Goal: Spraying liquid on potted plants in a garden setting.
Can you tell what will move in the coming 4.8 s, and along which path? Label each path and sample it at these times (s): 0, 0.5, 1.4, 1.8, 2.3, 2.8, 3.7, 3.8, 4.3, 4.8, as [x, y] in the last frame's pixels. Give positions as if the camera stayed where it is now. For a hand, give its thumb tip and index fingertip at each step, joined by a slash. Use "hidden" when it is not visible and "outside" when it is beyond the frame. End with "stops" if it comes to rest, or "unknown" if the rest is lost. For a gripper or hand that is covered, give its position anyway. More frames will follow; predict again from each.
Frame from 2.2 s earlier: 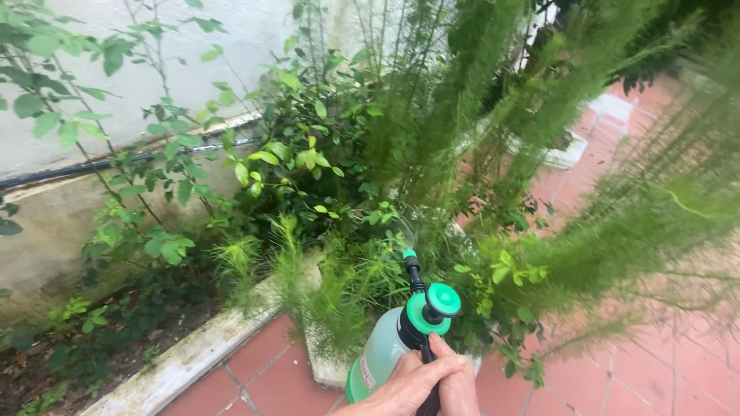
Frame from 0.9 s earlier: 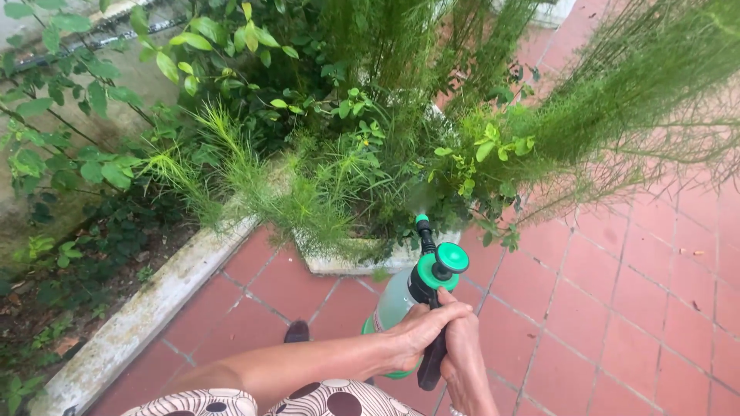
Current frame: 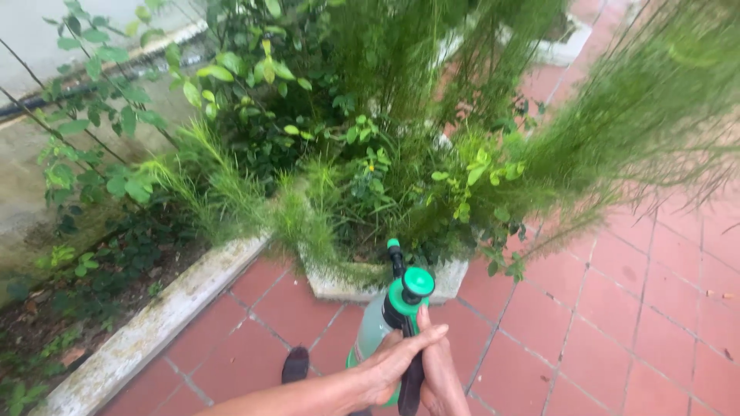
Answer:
green and white pump sprayer: [391, 321] [396, 308] [409, 305] [414, 348] [401, 349] [391, 372] [402, 382] [398, 397] [396, 404] [372, 380]
left hand: [440, 328]/[431, 333] [442, 316]/[438, 326] [464, 320]/[459, 325] [470, 363]/[462, 375] [451, 361]/[449, 376] [435, 380]/[431, 395] [452, 392]/[446, 415] [451, 409]/outside outside [414, 400]/[413, 413]
right hand: [426, 310]/[402, 316] [423, 303]/[406, 309] [448, 300]/[428, 294] [453, 342]/[434, 339] [434, 346]/[416, 344] [415, 366]/[400, 373] [433, 388]/[415, 393] [433, 402]/[413, 405] [432, 411]/outside [402, 378]/[385, 377]

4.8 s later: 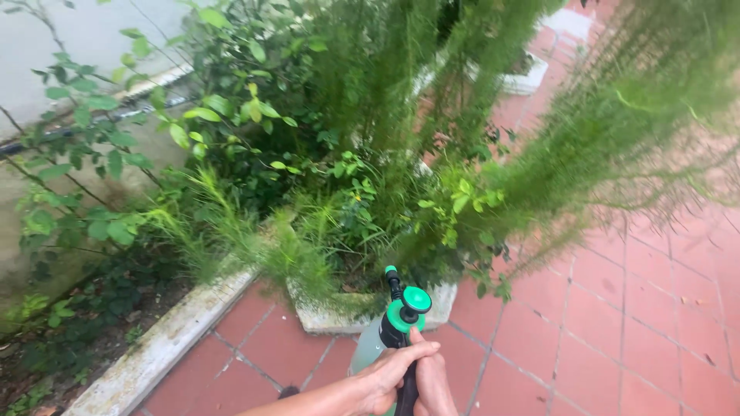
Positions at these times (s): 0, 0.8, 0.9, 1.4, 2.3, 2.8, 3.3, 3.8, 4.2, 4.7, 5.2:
green and white pump sprayer: [390, 340] [417, 233] [418, 233] [425, 252] [353, 275] [357, 274] [358, 289] [346, 260] [342, 236] [336, 224] [345, 209]
left hand: [433, 344]/[435, 358] [467, 235]/[465, 253] [469, 235]/[467, 252] [476, 250]/[473, 268] [396, 266]/[401, 279] [394, 262]/[403, 279] [392, 275]/[399, 292] [384, 241]/[388, 258] [377, 219]/[383, 238] [369, 207]/[375, 234] [378, 195]/[384, 219]
right hand: [417, 331]/[401, 335] [454, 226]/[435, 236] [458, 227]/[440, 240] [463, 243]/[444, 252] [381, 260]/[370, 270] [390, 264]/[374, 271] [392, 277]/[377, 289] [369, 242]/[359, 255] [365, 223]/[355, 233] [365, 205]/[347, 218] [369, 194]/[354, 203]

